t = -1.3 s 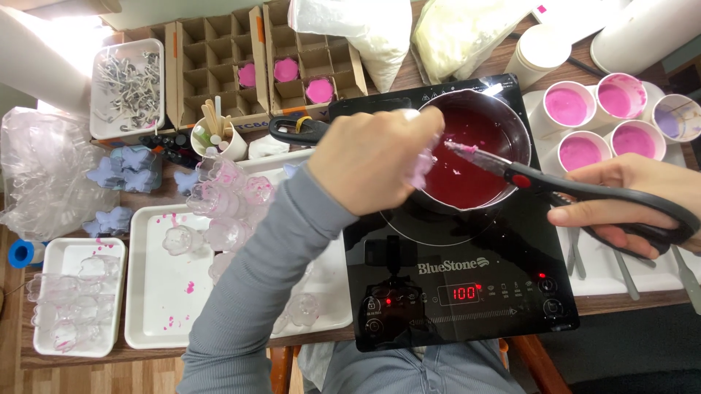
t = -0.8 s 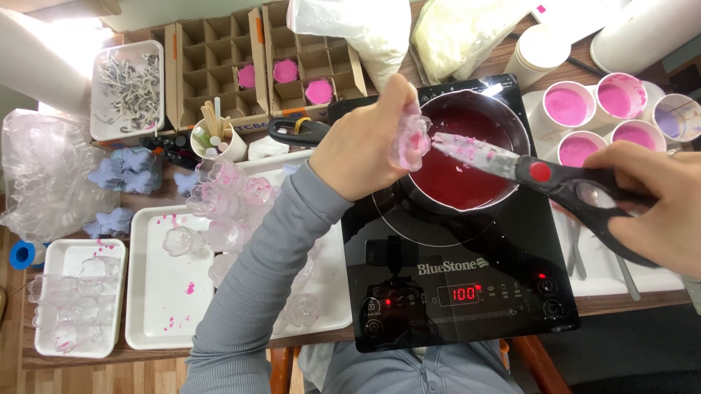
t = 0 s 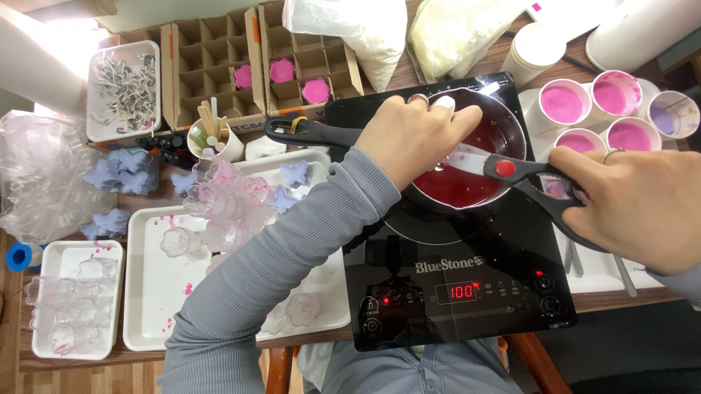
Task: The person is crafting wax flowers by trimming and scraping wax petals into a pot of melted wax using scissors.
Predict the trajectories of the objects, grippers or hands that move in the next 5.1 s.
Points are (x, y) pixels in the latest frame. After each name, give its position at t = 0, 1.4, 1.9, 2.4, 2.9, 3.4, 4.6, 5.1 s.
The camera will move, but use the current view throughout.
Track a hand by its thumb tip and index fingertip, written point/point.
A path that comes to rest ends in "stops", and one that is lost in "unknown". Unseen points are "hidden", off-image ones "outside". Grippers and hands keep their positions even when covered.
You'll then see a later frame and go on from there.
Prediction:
black-handled scissors with red pivot: (520, 173) (555, 190) (554, 186) (545, 186) (503, 226) (524, 199) (531, 169) (535, 172)
clear plastic flower mold: (440, 153) (421, 140) (414, 149) (418, 147) (411, 165) (434, 128) (458, 103) (447, 107)
left hand: (451, 127)/(454, 114) (419, 164)/(420, 108) (424, 172)/(408, 118) (432, 167)/(413, 119) (405, 170)/(409, 148) (428, 138)/(451, 119) (455, 111)/(478, 96) (443, 113)/(464, 96)
right hand: (565, 197)/(568, 171) (567, 223)/(593, 197) (578, 214)/(591, 187) (545, 233)/(554, 210) (502, 271)/(510, 253) (518, 233)/(542, 211) (534, 193)/(565, 170) (538, 206)/(572, 183)

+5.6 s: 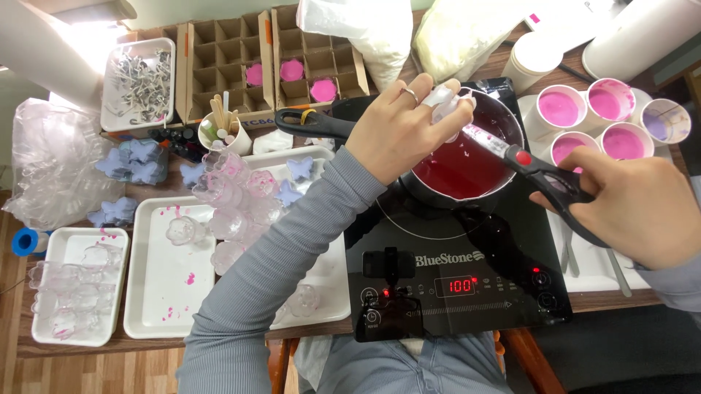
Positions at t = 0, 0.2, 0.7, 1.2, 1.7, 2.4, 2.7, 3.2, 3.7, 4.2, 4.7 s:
black-handled scissors with red pivot: (535, 167) (530, 182) (541, 168) (528, 183) (539, 184) (547, 179) (539, 190) (465, 227) (368, 245) (325, 259) (295, 265)
clear plastic flower mold: (449, 112) (447, 112) (452, 120) (458, 120) (457, 118) (432, 111) (429, 129) (374, 180) (320, 219) (236, 264) (244, 271)
left hand: (444, 114)/(463, 97) (449, 120)/(460, 99) (457, 127)/(465, 106) (448, 132)/(468, 120) (447, 127)/(467, 116) (433, 130)/(430, 83) (435, 159)/(418, 109) (367, 214)/(338, 167) (307, 256)/(267, 219) (220, 287)/(174, 275) (217, 301)/(174, 282)
right hand: (537, 199)/(566, 175) (539, 210)/(564, 185) (540, 199)/(570, 174) (524, 214)/(551, 184) (542, 211)/(566, 182) (544, 208)/(571, 183) (533, 226)/(542, 199) (457, 259)/(472, 236) (366, 288)/(370, 260) (327, 297)/(332, 276) (295, 300)/(304, 277)

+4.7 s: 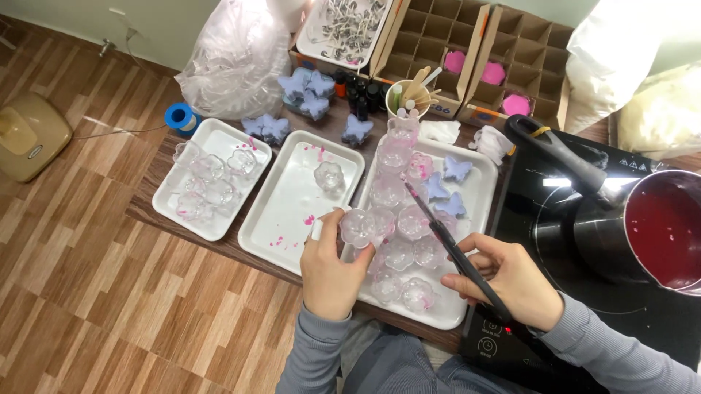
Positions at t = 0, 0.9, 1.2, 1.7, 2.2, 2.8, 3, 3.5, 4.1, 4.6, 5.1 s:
black-handled scissors with red pivot: (452, 250) (463, 250) (465, 250) (478, 252) (509, 258) (497, 243) (487, 236) (453, 246) (449, 248) (449, 248) (453, 244)
clear plastic flower mold: (359, 228) (376, 221) (377, 220) (383, 208) stops
flower mold filled with pink wax: (493, 73) (493, 73) (493, 73) (493, 73) (493, 73) (493, 73) (493, 73) (500, 76) hidden hidden (510, 68)
left hand: (370, 245)/(342, 210) (401, 278)/(393, 240) (403, 277)/(392, 239) (431, 256)/(429, 229) (475, 201)/(480, 178) (485, 124)/(487, 108) (492, 88)/(488, 81) (491, 74)/(497, 70) (493, 77)/(491, 78) (490, 76)/(496, 67) (504, 81)/(512, 40)
right hand: (443, 282)/(451, 264) (456, 282)/(460, 265) (459, 284)/(462, 268) (475, 292)/(477, 275) (492, 281)/(503, 262) (482, 259)/(490, 247) (474, 254)/(484, 241) (472, 268)/(462, 250) (470, 265)/(459, 252) (467, 267)/(457, 250) (471, 265)/(462, 246)

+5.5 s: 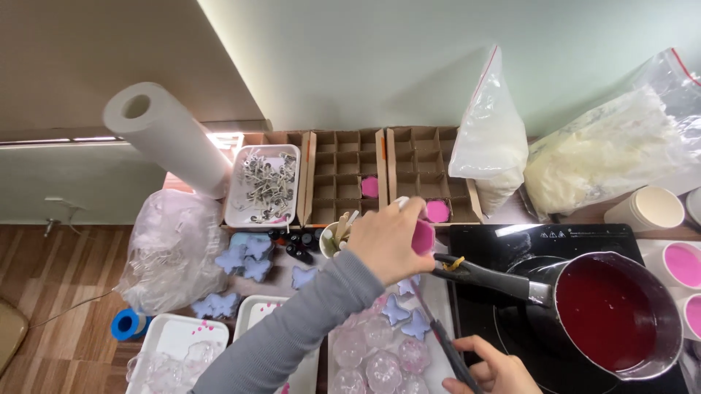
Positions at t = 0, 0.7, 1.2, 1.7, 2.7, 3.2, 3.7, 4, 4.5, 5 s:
black-handled scissors with red pivot: (447, 345) (437, 331) (548, 362) outside outside (700, 345) (687, 336) (691, 338) (677, 338) (678, 342)
flower mold filled with pink wax: (422, 238) (381, 355) outside (566, 305) (584, 303) (586, 309) (582, 312) (588, 315) (585, 311) (587, 308)
left hand: (431, 259)/(419, 218) (397, 382)/(374, 332) outside/(474, 375) (571, 340)/(573, 274) (581, 300)/(591, 283) (576, 303)/(586, 286) (571, 304)/(581, 290) (581, 312)/(589, 293) (579, 306)/(583, 289) (583, 305)/(583, 287)
right hand: (446, 380)/(450, 350) (431, 368)/(430, 343) outside/(542, 360) outside outside outside outside outside outside outside

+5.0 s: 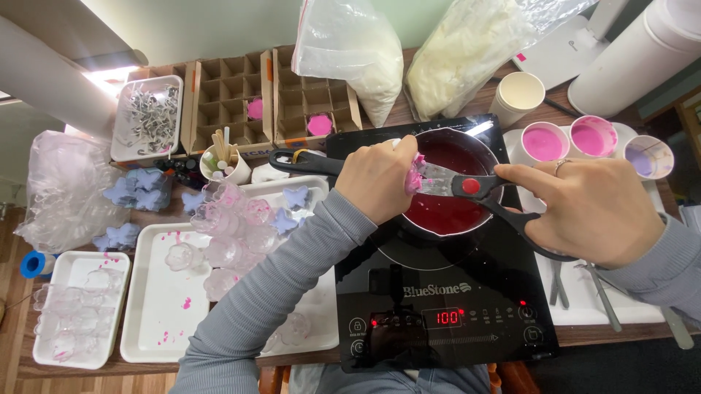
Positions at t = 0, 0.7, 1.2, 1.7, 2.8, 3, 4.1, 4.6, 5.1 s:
black-handled scissors with red pivot: (485, 190) (492, 190) (495, 188) (501, 198) (507, 216) (508, 215) (530, 202) (533, 189) (539, 193)
flower mold filled with pink wax: (414, 175) (417, 178) (420, 175) (418, 184) (421, 195) (423, 195) (409, 200) (390, 199) (394, 176)
left hand: (410, 173)/(405, 155) (414, 184)/(411, 163) (416, 186)/(410, 164) (426, 207)/(412, 156) (425, 220)/(425, 170) (427, 219)/(430, 168) (418, 211)/(427, 160) (401, 212)/(403, 155) (405, 178)/(393, 137)
right hand: (532, 212)/(499, 166) (524, 215)/(507, 171) (540, 210)/(511, 172) (533, 215)/(519, 182) (511, 246)/(516, 208) (512, 244)/(516, 205) (531, 229)/(543, 197) (531, 221)/(541, 196) (535, 232)/(547, 193)

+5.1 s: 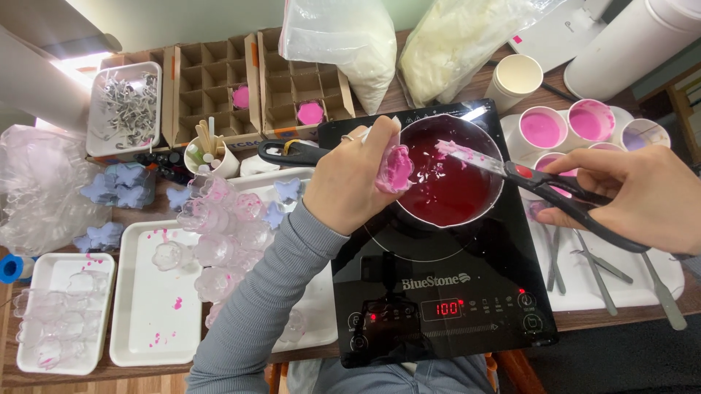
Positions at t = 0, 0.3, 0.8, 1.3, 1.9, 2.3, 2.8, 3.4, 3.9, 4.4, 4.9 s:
black-handled scissors with red pivot: (540, 182) (531, 192) (529, 203) (531, 203) (531, 206) (524, 200) (518, 195) (508, 189) (500, 189) (496, 180) (504, 182)
flower mold filled with pink wax: (394, 169) (409, 160) (416, 160) (418, 162) (426, 171) (425, 169) (425, 168) (424, 166) (421, 164) (421, 161) (415, 163)
left hand: (405, 171)/(393, 128) (410, 153)/(406, 121) (409, 161)/(416, 133) (400, 163)/(411, 139) (418, 157)/(421, 140) (414, 160)/(422, 144) (417, 163)/(423, 144) (411, 163)/(421, 142) (407, 161)/(414, 143) (426, 160)/(414, 136) (433, 177)/(412, 133)
right hand: (536, 222)/(548, 181) (533, 232)/(543, 181) (526, 244)/(537, 210) (530, 247)/(539, 211) (523, 248)/(537, 215) (521, 242)/(539, 210) (511, 234)/(526, 201) (505, 231)/(520, 196) (501, 232)/(516, 193) (503, 223)/(514, 172) (514, 220)/(523, 175)

